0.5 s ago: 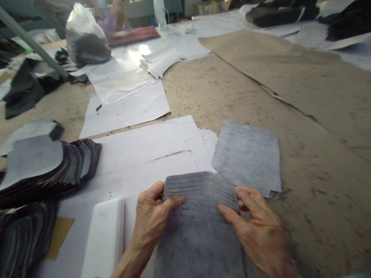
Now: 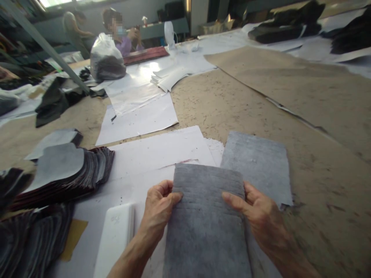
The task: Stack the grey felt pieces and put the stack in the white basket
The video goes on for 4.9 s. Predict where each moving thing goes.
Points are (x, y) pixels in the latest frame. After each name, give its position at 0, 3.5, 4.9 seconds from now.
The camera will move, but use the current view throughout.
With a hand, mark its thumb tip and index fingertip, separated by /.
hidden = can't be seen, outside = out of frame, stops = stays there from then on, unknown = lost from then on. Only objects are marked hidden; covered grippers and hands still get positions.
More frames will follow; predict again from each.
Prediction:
stack of grey felt pieces: (207, 225) (207, 267) (206, 264)
left hand: (183, 194)/(183, 190) (166, 256)/(173, 236) (166, 230)/(167, 210)
right hand: (225, 192)/(223, 186) (244, 268)/(234, 249) (235, 225)/(223, 207)

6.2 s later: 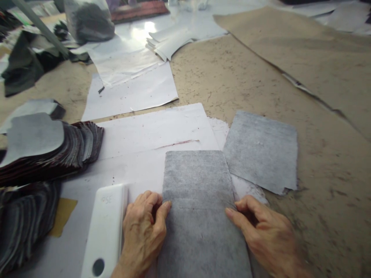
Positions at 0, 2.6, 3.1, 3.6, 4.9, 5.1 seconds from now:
stack of grey felt pieces: (202, 239) (224, 200) (260, 179) (260, 180) (266, 181) (255, 180)
right hand: (235, 205)/(237, 216) (281, 200)/(279, 209) (288, 161)/(294, 165) (285, 162)/(291, 164) (296, 158)/(297, 146) (250, 164)/(261, 145)

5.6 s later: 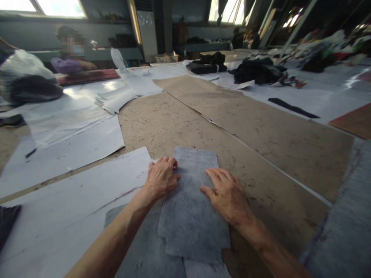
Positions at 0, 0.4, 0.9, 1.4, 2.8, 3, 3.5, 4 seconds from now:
stack of grey felt pieces: (145, 247) (145, 247) (145, 247) (145, 247) outside outside outside outside
left hand: (176, 175)/(176, 168) (174, 173)/(169, 177) (171, 175)/(170, 177) (163, 174)/(160, 169) (80, 258)/(83, 261) (75, 262)/(82, 266) (76, 264)/(79, 263) (69, 272)/(77, 255)
right hand: (201, 187)/(204, 171) (211, 178)/(217, 178) (214, 179)/(218, 181) (218, 178)/(221, 172) (183, 229)/(183, 217) (146, 234)/(149, 225) (136, 232)/(136, 224) (132, 239)/(139, 226)

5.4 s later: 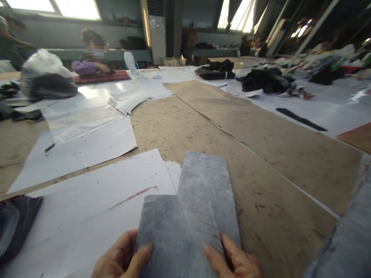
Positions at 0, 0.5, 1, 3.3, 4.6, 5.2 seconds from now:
stack of grey felt pieces: (210, 192) (210, 192) (210, 192) (210, 192) (198, 178) (197, 179)
stack of grey felt pieces: hidden (206, 227) (202, 239) (210, 232) (215, 235) (214, 235)

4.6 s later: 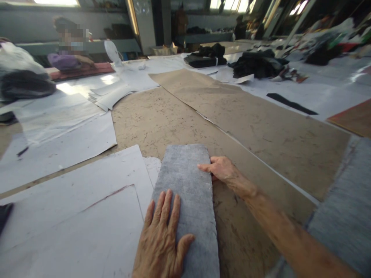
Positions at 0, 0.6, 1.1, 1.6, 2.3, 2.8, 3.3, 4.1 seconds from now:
stack of grey felt pieces: (187, 171) (185, 172) (183, 174) (183, 168) (183, 168) (190, 164) (186, 162) (216, 174)
stack of grey felt pieces: (191, 228) (191, 228) (190, 237) (182, 216) (171, 224) (185, 208) (184, 194) (205, 254)
stack of grey felt pieces: (187, 153) (187, 152) (185, 154) (185, 150) (186, 149) (191, 147) (186, 146) (220, 149)
left hand: (189, 235)/(180, 199) (189, 236)/(180, 200) (190, 234)/(180, 200) (177, 217)/(170, 189) (171, 154)/(171, 155) (165, 181)/(168, 183) (165, 180)/(169, 182) (195, 180)/(191, 183)

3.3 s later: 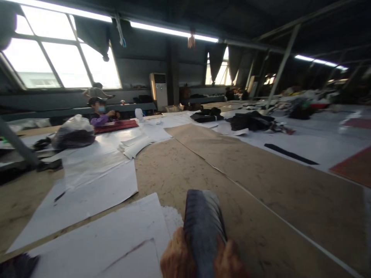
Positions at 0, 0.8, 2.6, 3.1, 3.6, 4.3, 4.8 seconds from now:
stack of grey felt pieces: (203, 214) (231, 228) hidden hidden hidden hidden hidden
stack of grey felt pieces: (204, 255) outside hidden hidden hidden hidden hidden
stack of grey felt pieces: (202, 197) (231, 202) hidden hidden hidden hidden hidden
left hand: (184, 236)/(187, 239) (214, 236)/(211, 240) unknown
right hand: (224, 238)/(227, 251) (259, 251)/(261, 260) unknown

